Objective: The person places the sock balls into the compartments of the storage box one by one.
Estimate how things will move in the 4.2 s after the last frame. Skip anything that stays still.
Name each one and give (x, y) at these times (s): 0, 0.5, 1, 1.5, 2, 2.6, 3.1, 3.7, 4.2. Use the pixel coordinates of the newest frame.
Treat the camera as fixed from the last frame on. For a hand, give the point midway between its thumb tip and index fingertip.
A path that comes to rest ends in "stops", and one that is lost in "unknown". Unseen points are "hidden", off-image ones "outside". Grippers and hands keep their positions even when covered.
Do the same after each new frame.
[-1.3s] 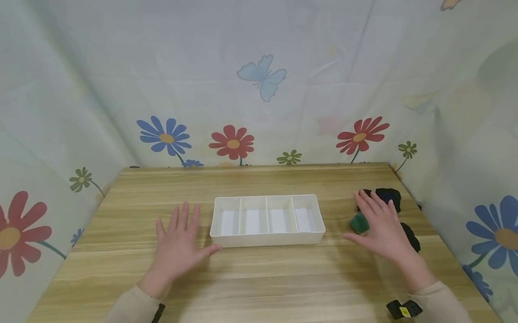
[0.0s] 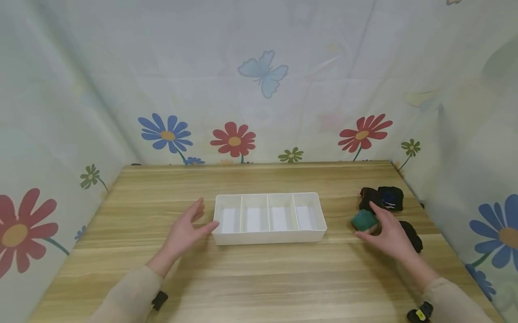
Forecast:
green sock ball: (364, 220) (364, 220) (364, 220) (362, 220) (354, 213) (341, 203) (328, 204) (315, 208) (309, 210)
right hand: (356, 216) (356, 216) (354, 217) (353, 218) (345, 211) (333, 202) (319, 203) (307, 207) (301, 209)

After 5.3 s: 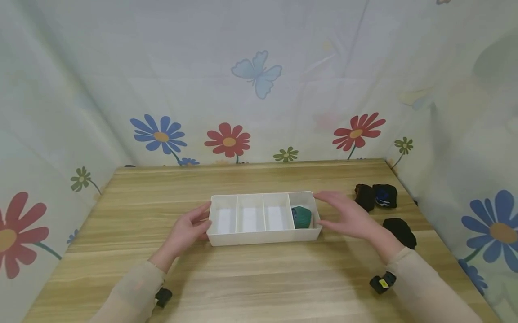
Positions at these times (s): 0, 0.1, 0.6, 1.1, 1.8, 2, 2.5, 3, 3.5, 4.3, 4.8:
large plain black sock ball: (400, 232) (400, 232) (400, 232) (400, 232) (400, 232) (400, 232) (400, 232) (398, 236) (391, 233) (367, 218) (350, 207)
right hand: (310, 208) (316, 209) (350, 210) (374, 209) (378, 221) (379, 225) (378, 232) (380, 234) (373, 231) (350, 217) (334, 206)

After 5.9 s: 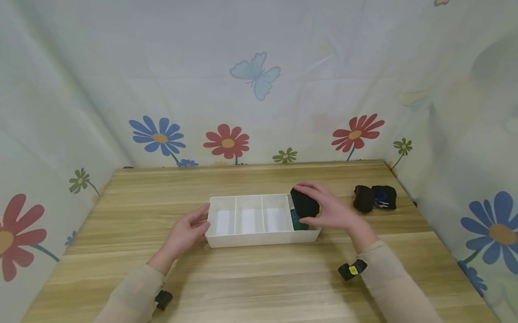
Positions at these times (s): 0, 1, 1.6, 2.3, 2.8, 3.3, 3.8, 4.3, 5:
large plain black sock ball: (305, 203) (280, 209) (278, 213) (274, 219) stops
right hand: (291, 203) (267, 209) (265, 212) (279, 206) (298, 202) (326, 195) (354, 189) (369, 185) (373, 186)

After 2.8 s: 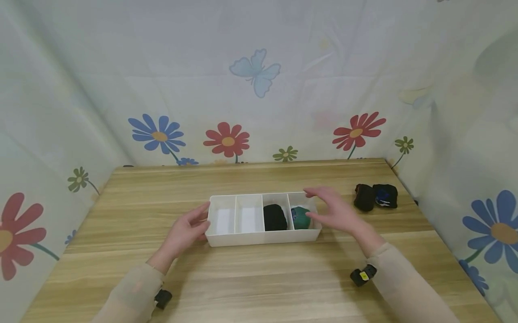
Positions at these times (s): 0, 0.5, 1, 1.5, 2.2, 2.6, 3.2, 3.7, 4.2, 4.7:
right hand: (299, 201) (327, 194) (355, 188) (370, 184) (374, 185) (372, 190) (372, 195) (373, 195) (375, 198) (379, 197)

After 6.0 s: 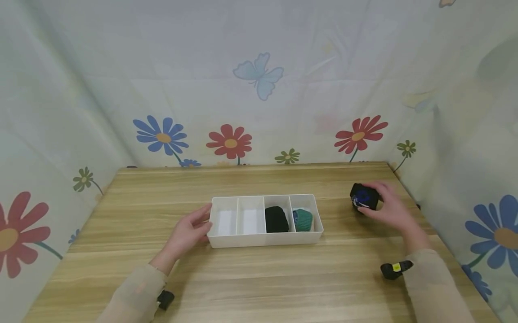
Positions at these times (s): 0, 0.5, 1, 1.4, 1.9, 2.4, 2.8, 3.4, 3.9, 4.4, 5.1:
black sock ball with blue pattern: (365, 196) (342, 195) (315, 191) (293, 192) (271, 199) (254, 208) (252, 212) (250, 220) stops
right hand: (354, 196) (331, 194) (305, 192) (285, 193) (262, 200) (246, 208) (243, 211) (242, 213) (252, 209) (281, 199) (323, 192)

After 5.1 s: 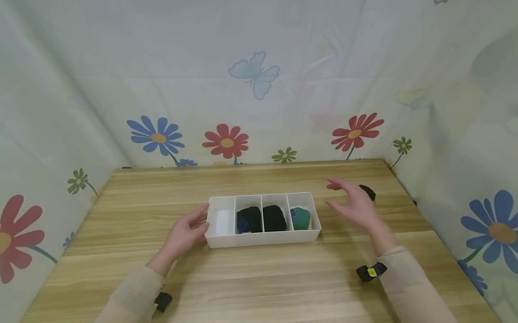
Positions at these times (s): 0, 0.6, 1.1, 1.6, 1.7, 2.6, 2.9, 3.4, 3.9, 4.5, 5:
dark brown sock ball with red spot: (367, 193) (367, 193) (367, 193) (367, 193) (367, 193) (361, 198) (361, 198) (357, 198) (346, 193) (322, 184) (293, 185)
right hand: (320, 190) (343, 186) (349, 186) (351, 189) (350, 189) (350, 193) (349, 194) (346, 195) (334, 191) (311, 181) (283, 184)

